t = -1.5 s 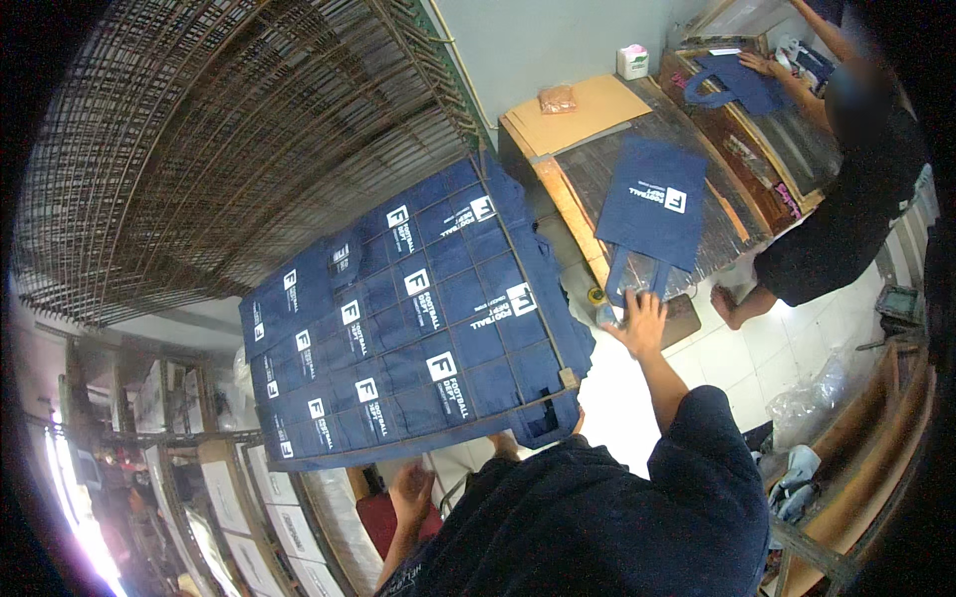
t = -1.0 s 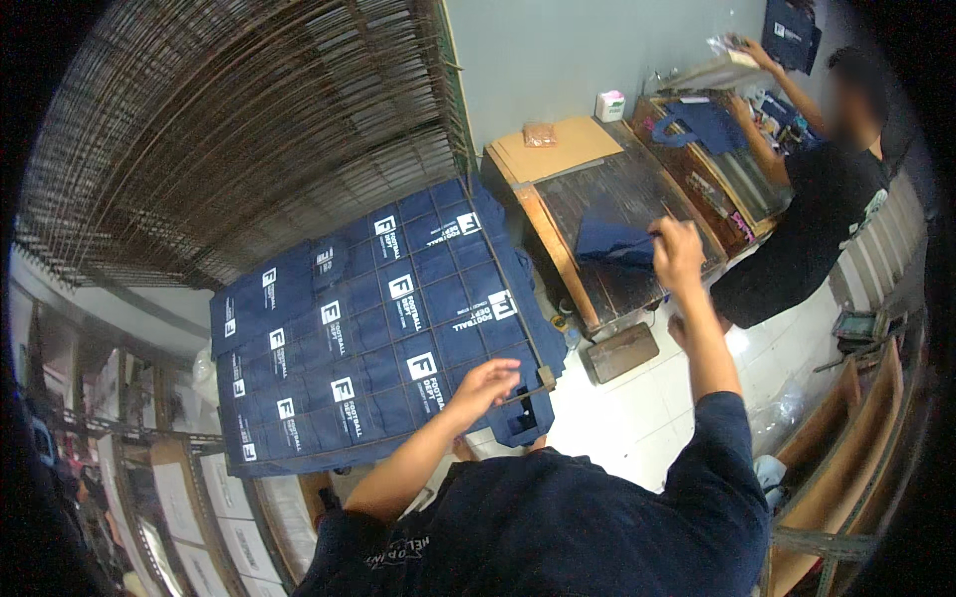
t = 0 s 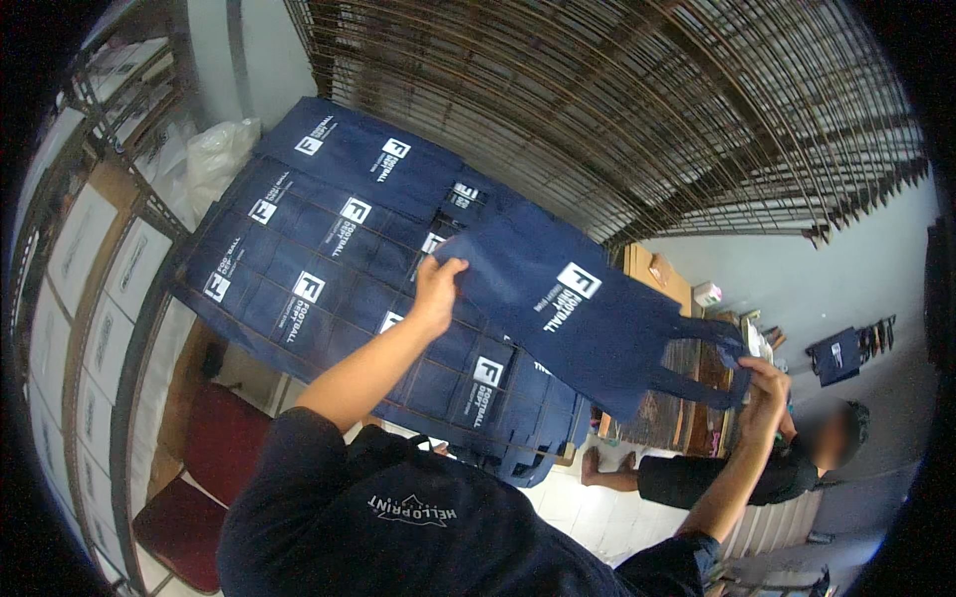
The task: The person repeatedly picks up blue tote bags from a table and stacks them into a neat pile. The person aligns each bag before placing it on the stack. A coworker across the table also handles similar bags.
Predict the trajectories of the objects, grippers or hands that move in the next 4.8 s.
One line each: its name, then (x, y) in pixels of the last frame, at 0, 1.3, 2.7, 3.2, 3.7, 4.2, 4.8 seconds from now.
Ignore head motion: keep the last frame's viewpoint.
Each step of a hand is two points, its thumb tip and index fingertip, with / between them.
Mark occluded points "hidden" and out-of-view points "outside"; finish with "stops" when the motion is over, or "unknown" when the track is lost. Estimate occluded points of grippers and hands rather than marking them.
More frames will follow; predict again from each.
navy printed tote bag: (568, 306) (463, 201) stops
navy printed tote bag: (736, 359) (736, 359) (736, 359) (736, 359) (736, 359) (736, 359) (640, 384)
left hand: (461, 262)/(460, 248) (388, 208)/(381, 195) (440, 413)/(442, 394) (489, 438)/(494, 421) (457, 453)/(456, 434) (432, 482)/(423, 463) (481, 465)/(475, 446)
right hand: (757, 368)/(743, 356) (578, 242)/(576, 232) (611, 443)/(616, 440) (590, 461)/(592, 458) (664, 427)/(644, 412) (628, 390)/(645, 395) (583, 435)/(603, 421)

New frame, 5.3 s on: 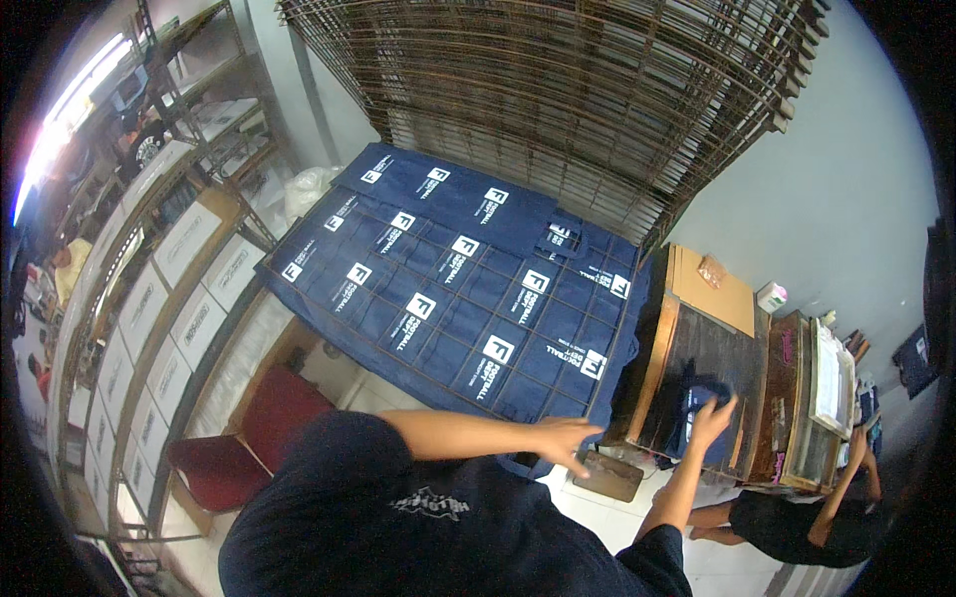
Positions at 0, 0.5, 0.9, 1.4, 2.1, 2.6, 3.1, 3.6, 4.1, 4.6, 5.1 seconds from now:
navy printed tote bag: (699, 415) (704, 351) (633, 251) (463, 272) (323, 168) (342, 211) stops
left hand: (582, 474)/(600, 425) (680, 367)/(674, 339) (594, 214)/(599, 209) (360, 224)/(365, 211) (262, 151)/(262, 140) (302, 227)/(294, 214) (312, 233)/(296, 222) (311, 235)/(295, 225) (286, 235)/(270, 228) (236, 349)/(223, 348) (223, 400)/(208, 396)
right hand: (712, 400)/(729, 391) (769, 279)/(785, 263) (698, 426)/(685, 418) (482, 353)/(482, 334) (358, 206)/(365, 190) (372, 254)/(380, 240) (375, 260)/(389, 253) (371, 258)/(387, 252) (430, 251)/(440, 247) (542, 268)/(542, 274) (551, 253)/(550, 254)

